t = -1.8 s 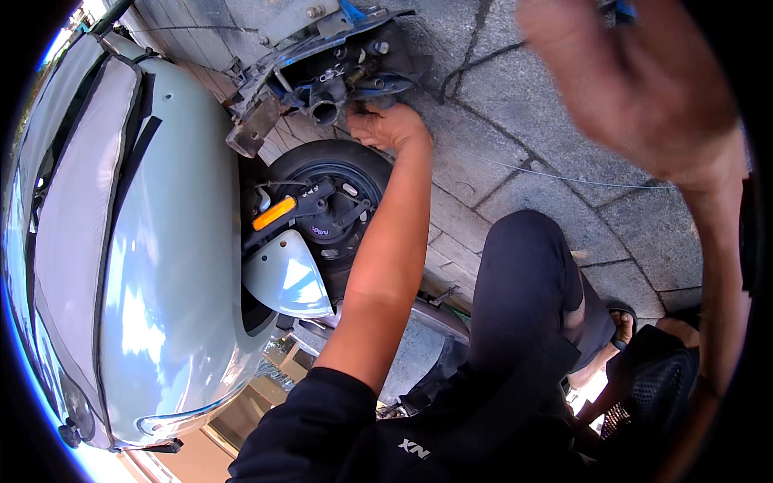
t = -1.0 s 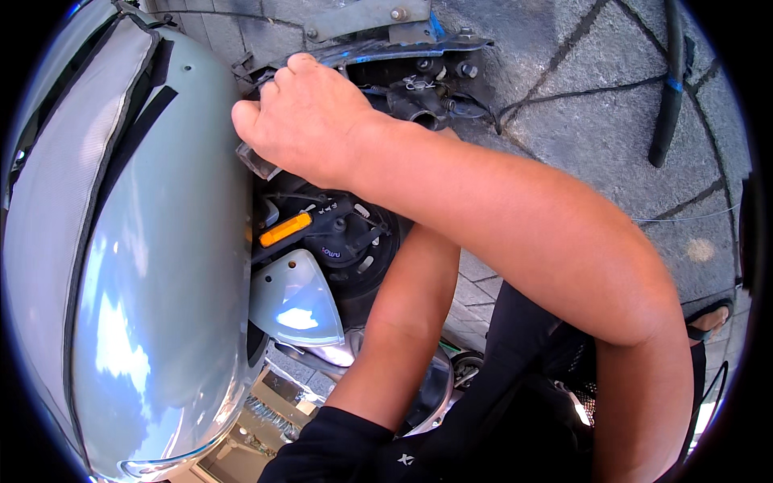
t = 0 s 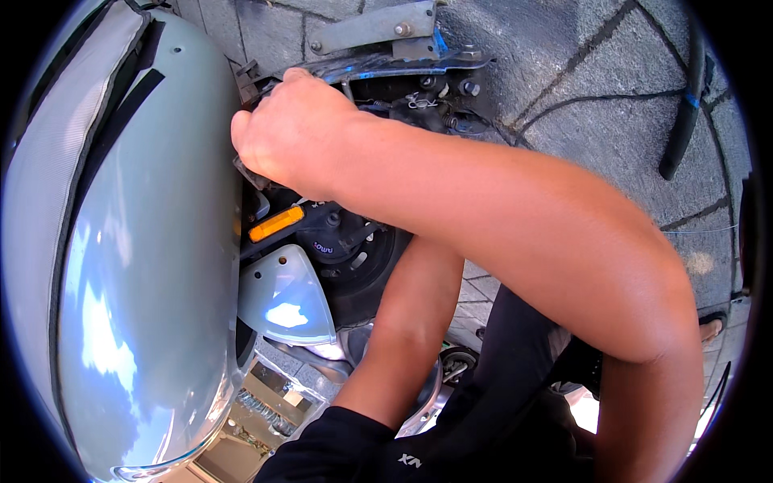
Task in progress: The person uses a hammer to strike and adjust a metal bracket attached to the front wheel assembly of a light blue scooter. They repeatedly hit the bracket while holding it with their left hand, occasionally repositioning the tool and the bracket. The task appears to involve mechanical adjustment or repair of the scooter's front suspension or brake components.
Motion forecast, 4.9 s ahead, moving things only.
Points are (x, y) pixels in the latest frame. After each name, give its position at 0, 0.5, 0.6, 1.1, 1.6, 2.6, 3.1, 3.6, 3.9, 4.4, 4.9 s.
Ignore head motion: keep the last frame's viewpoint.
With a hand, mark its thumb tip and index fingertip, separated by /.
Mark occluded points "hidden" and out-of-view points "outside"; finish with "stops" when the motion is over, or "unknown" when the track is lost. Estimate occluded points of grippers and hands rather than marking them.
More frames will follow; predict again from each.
black and blue metal floor jack: (374, 75) (359, 89) (372, 85) (338, 117) (331, 121) (341, 107) (344, 101) (337, 103) stops
bent metal jack handle with black grip: (693, 85) (693, 85) (693, 85) (690, 70) (693, 76) hidden (688, 53) (690, 46) hidden (676, 340) (591, 305)
left hand: (433, 133)/(417, 125) (378, 145)/(378, 117) (368, 157)/(367, 127) (394, 154)/(380, 132) (400, 155)/(387, 132) (386, 152)/(388, 127) (416, 124)/(386, 120) (582, 252)/(532, 218) (585, 250)/(535, 213) (586, 242)/(541, 202) (531, 258)/(503, 218)
right hand: (311, 160)/(281, 139) (283, 175)/(248, 139) (309, 166)/(259, 92) (708, 112)/(707, 91) unknown

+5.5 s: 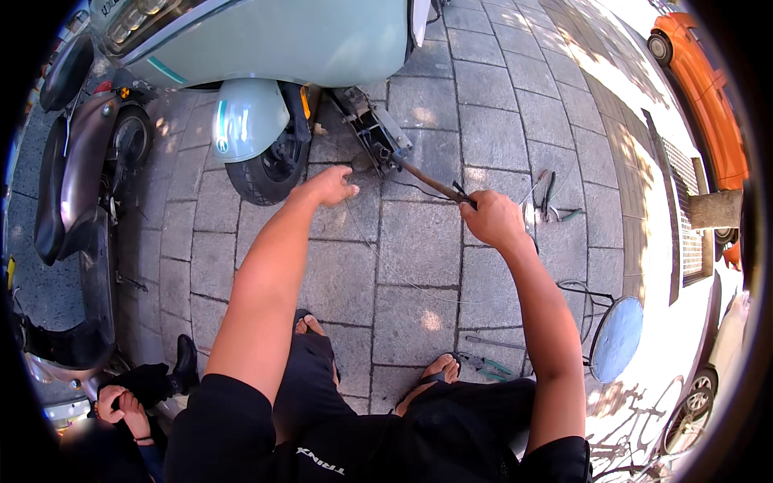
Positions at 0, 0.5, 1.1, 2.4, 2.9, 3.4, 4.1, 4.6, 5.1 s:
bent metal jack handle with black grip: (447, 191) (432, 186) (410, 163) (422, 210) (415, 196) (437, 214) (420, 209) stops
left hand: (355, 186)/(347, 168) (380, 158)/(389, 144) (379, 154)/(391, 144) (386, 167)/(395, 154) (383, 162)/(390, 147) (379, 161)/(382, 143) (372, 96)/(350, 86) (371, 98)/(362, 92) (375, 111)/(365, 105)
right hand: (465, 206)/(474, 210) (449, 203)/(463, 207) (430, 169)/(436, 169) (431, 233)/(442, 226) (419, 207)/(427, 218) (437, 226)/(446, 239) (419, 214)/(423, 233) (428, 230)/(442, 231) (424, 231)/(440, 233)

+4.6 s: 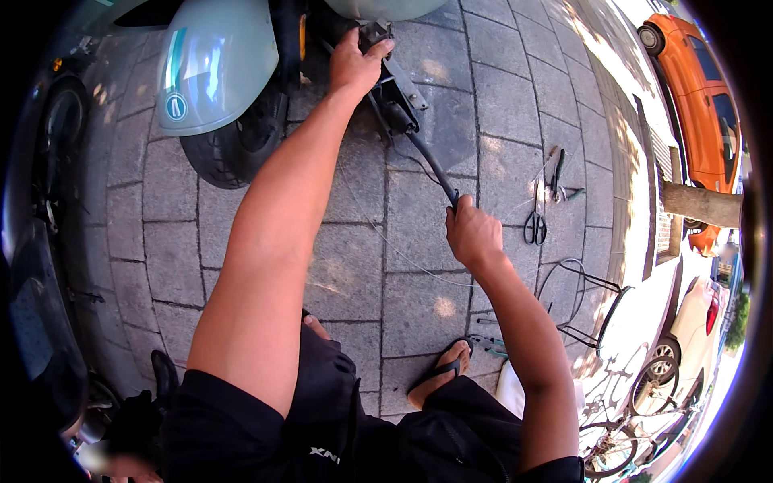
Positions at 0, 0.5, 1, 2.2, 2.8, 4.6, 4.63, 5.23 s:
black and blue metal floor jack: (389, 92) (389, 93) (391, 94) (395, 98) (369, 83) (363, 70) (362, 70) (370, 71)
bent metal jack handle with black grip: (449, 191) (447, 190) (451, 185) (454, 192) (430, 177) (420, 146) stops
left hand: (389, 41)/(374, 33) (389, 58)/(372, 49) (396, 57)/(367, 51) (399, 62)/(369, 52) (370, 44)/(342, 34) (348, 19)/(323, 7) (347, 19)/(321, 7) (355, 19)/(328, 5)
right hand: (451, 212)/(465, 213) (446, 213)/(463, 215) (449, 212)/(464, 211) (458, 219)/(472, 212) (431, 202)/(445, 190) (417, 157)/(435, 165) (416, 157)/(435, 166) (422, 157)/(440, 171)

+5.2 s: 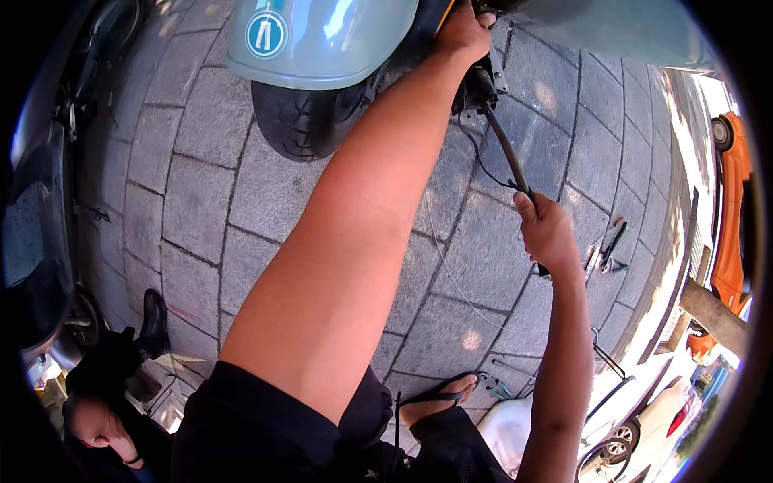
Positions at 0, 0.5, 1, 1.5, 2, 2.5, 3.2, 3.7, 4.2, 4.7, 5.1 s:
black and blue metal floor jack: (482, 72) (481, 70) (474, 59) (479, 64) (473, 65) (481, 69) (479, 72) (483, 74) (478, 76) stops
bent metal jack handle with black grip: (521, 184) (521, 187) (521, 206) (526, 194) (530, 193) (529, 187) (512, 180) (500, 184) (504, 188) (525, 172) (492, 191)
left hand: (485, 12)/outside (476, 11)/outside (476, 12)/outside (483, 16)/outside (472, 12)/outside (478, 15)/outside (468, 11)/outside (477, 14)/outside unknown
right hand: (519, 195)/(526, 213) (514, 190)/(511, 215) (524, 222)/(520, 256) (537, 211)/(529, 242) (541, 207)/(532, 237) (537, 195)/(528, 225) (520, 188)/(518, 215) (502, 203)/(505, 208) (503, 203)/(506, 205) (530, 183)/(536, 207) (493, 205)/(499, 196)

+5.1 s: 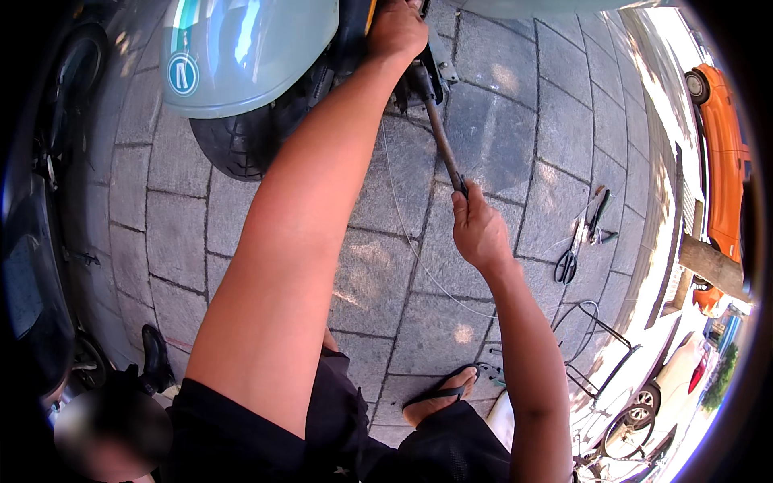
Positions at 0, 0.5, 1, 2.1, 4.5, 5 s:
black and blue metal floor jack: (425, 70) (425, 60) (416, 59) (414, 59) (322, 53) (335, 61)
bent metal jack handle with black grip: (457, 181) (469, 162) (447, 175) (438, 173) (470, 220) (470, 220)
left hand: (410, 1)/outside (408, 9)/outside (404, 17)/outside (409, 21)/(399, 3) (300, 127)/(310, 103) (322, 132)/(328, 103)
right hand: (459, 195)/(466, 184) (483, 176)/(486, 194) (462, 195)/(468, 201) (465, 173)/(451, 194) unknown

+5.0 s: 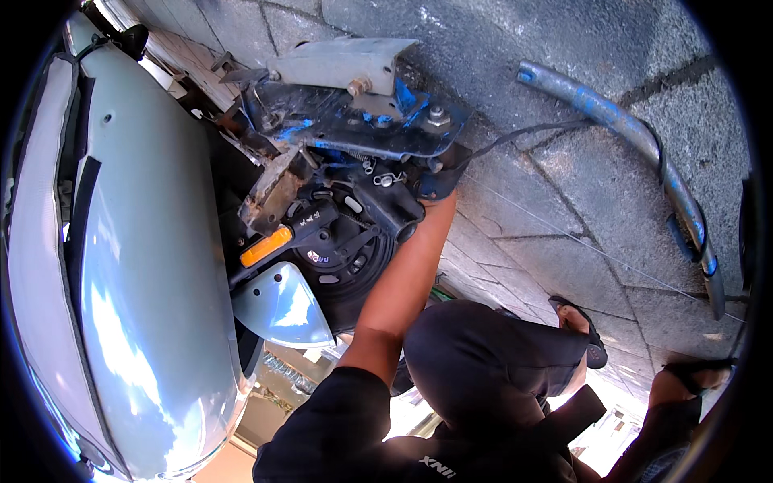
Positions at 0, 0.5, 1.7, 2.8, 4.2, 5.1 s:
black and blue metal floor jack: (344, 135) (352, 95) (337, 110) (346, 119) (350, 112) (356, 119)
bent metal jack handle with black grip: (646, 145) (646, 145) (718, 213) (572, 291) (552, 379) (455, 360)
left hand: (437, 133)/(401, 126) (426, 118)/(384, 120) (348, 130)/(317, 124) (270, 135)/(254, 124) stops

